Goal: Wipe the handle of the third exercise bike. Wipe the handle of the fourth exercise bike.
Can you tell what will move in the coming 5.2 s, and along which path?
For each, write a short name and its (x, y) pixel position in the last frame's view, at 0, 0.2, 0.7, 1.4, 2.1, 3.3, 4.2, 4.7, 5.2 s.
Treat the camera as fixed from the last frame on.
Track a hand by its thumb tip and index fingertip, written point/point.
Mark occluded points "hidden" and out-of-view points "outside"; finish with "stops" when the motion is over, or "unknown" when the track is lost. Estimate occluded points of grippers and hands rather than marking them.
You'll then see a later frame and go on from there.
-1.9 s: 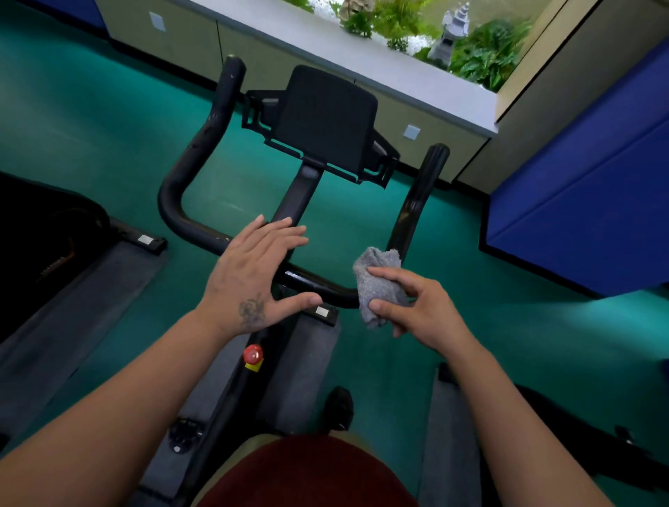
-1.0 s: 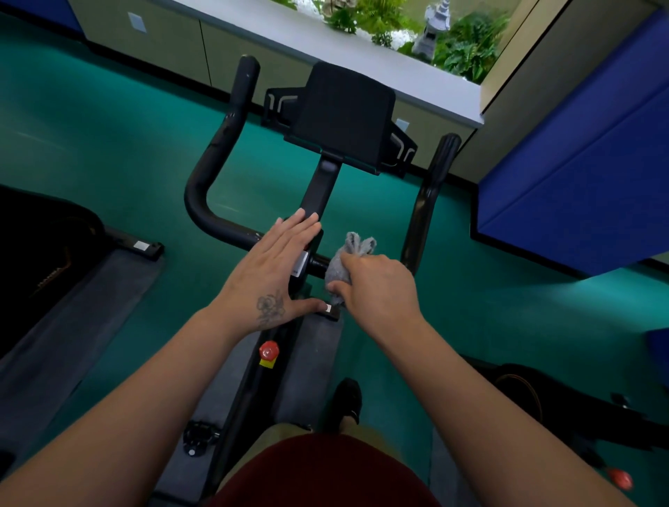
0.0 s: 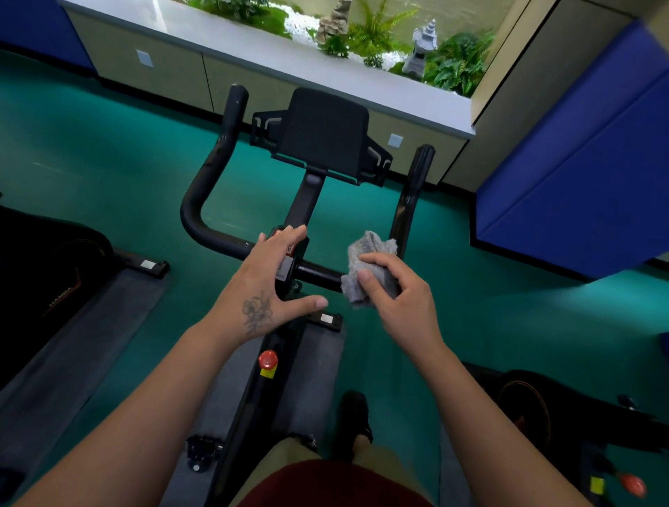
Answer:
grey cleaning cloth: (368, 268) (391, 275) (483, 286) (557, 273) (510, 177) (406, 81) (306, 57) (262, 58) (200, 75)
left hand: (326, 299)/(303, 227) (351, 308)/(327, 232) (478, 323)/(454, 255) (534, 285)/(501, 239) (490, 183)/(459, 158) (399, 87)/(355, 86) (316, 59)/(283, 81) (282, 73)/(263, 97) (240, 87)/(230, 110)
right hand: (363, 273)/(362, 261) (387, 282)/(384, 268) (476, 293)/(480, 263) (551, 279)/(558, 252) (506, 182)/(508, 163) (405, 86)/(395, 73) (309, 61)/(296, 52) (266, 58)/(250, 57) (208, 71)/(183, 76)

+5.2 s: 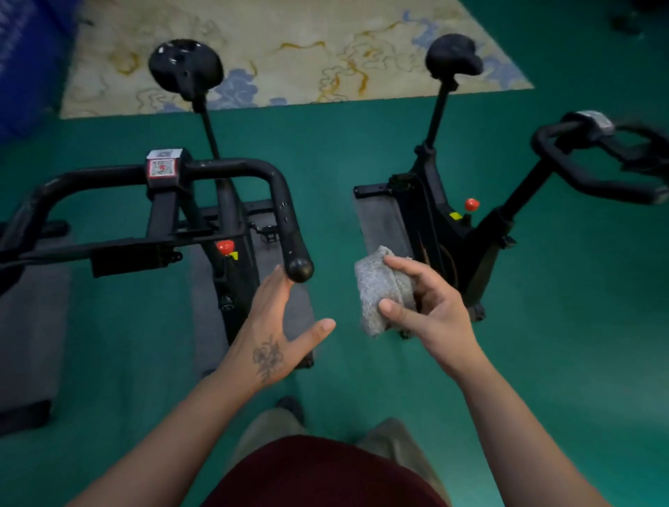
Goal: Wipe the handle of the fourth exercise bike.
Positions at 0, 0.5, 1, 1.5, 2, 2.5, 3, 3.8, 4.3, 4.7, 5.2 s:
grey cleaning cloth: (380, 290) (398, 259) (358, 249) (271, 213) (205, 209) (275, 200) (357, 205) (331, 205) (328, 237) (308, 258) (308, 254)
left hand: (329, 320)/(303, 261) (376, 305)/(307, 283) (365, 287)/(289, 288) (288, 237)/(202, 253) (227, 212)/(168, 221) (282, 187)/(257, 186) (356, 200)/(351, 213) (330, 210)/(331, 208) (331, 229)/(345, 255) (314, 254)/(304, 278) (313, 253)/(291, 269)
right hand: (381, 305)/(387, 265) (410, 276)/(387, 236) (375, 260)/(349, 233) (294, 216)/(256, 196) (234, 214)/(163, 215) (286, 190)/(233, 216) (234, 161)/(219, 167) (198, 188)/(176, 211) (190, 190)/(173, 213) stops

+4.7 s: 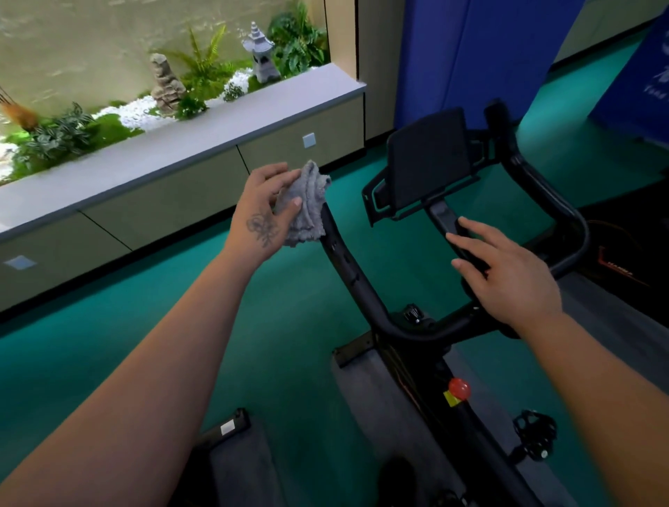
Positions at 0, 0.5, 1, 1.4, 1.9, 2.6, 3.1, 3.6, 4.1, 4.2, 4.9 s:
grey cleaning cloth: (304, 203) (305, 202) (315, 202) (289, 172) (318, 207) (311, 205) (315, 211) (323, 227) (330, 244) (328, 236) (335, 250)
left hand: (299, 200)/(298, 171) (298, 192)/(310, 175) (311, 200)/(317, 177) (286, 167)/(284, 145) (327, 210)/(321, 181) (315, 209)/(314, 185) (317, 213)/(320, 188) (320, 230)/(329, 207) (331, 245)/(336, 223) (329, 235)/(332, 213) (336, 249)/(338, 228)

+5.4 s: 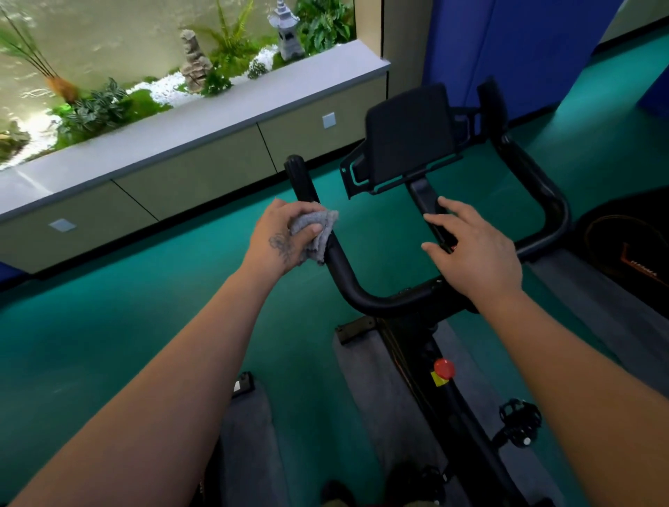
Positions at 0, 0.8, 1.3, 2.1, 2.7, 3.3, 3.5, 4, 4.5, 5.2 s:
grey cleaning cloth: (315, 232) (326, 250) (329, 257) (335, 269) (350, 296) (370, 311) (369, 311) (394, 308) (413, 299) (425, 298)
left hand: (317, 229)/(322, 212) (327, 244)/(330, 229) (332, 252)/(334, 234) (339, 263)/(341, 246) (354, 291)/(355, 271) (379, 311)/(374, 285) (377, 310)/(372, 287) (405, 307)/(390, 285) (424, 300)/(409, 277) (434, 300)/(423, 277)
right hand: (424, 242)/(428, 214) (424, 246)/(429, 212) (424, 244)/(428, 212) (423, 244)/(429, 212) (432, 242)/(427, 222) (440, 243)/(427, 228) (447, 247)/(436, 229) (457, 244)/(436, 225) stops

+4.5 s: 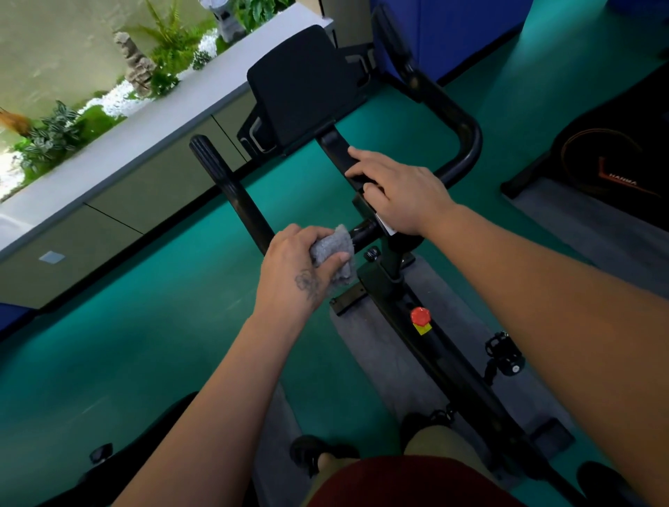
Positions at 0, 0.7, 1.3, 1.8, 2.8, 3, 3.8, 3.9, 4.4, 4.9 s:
grey cleaning cloth: (333, 251) (343, 247) (318, 243) (324, 201) (347, 225) (352, 221) (312, 249) (308, 248) (298, 251) (289, 247)
left hand: (342, 249)/(328, 231) (351, 247)/(340, 227) (322, 234)/(322, 217) (326, 204)/(320, 188) (347, 229)/(339, 223) (362, 229)/(353, 220) (314, 257)/(310, 248) (311, 258)/(306, 247) (268, 241)/(243, 204) (228, 223)/(200, 163)
right hand: (364, 187)/(344, 172) (365, 185)/(346, 171) (364, 185)/(346, 170) (364, 184)/(345, 168) (363, 184)/(346, 170) (365, 185)/(347, 171) (364, 188)/(344, 175) (363, 191)/(347, 178) (303, 246)/(300, 233) (282, 251)/(290, 235)

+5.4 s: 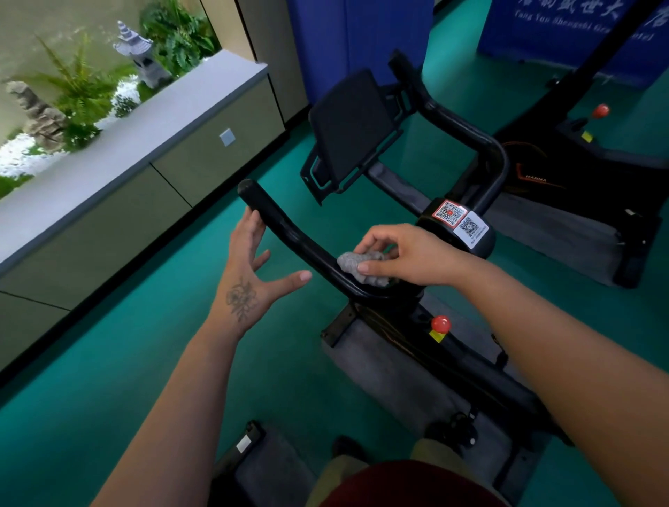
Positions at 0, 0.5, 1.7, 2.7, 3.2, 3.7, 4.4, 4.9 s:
grey cleaning cloth: (363, 267) (335, 247) (295, 219) (264, 183) (253, 244) (252, 276) (262, 230) (274, 239)
left hand: (313, 275)/(259, 204) (312, 278)/(259, 207) (304, 282)/(255, 209) (295, 283)/(251, 215) (236, 260)/(216, 241) (256, 277)/(239, 263) (265, 238)/(252, 224) (280, 252)/(267, 237)
right hand: (354, 268)/(356, 256) (332, 247)/(330, 236) (306, 226)/(298, 205) (279, 195)/(269, 171) (274, 258)/(272, 237) (271, 291)/(273, 273) (421, 225)/(427, 208) (426, 212)/(425, 190)

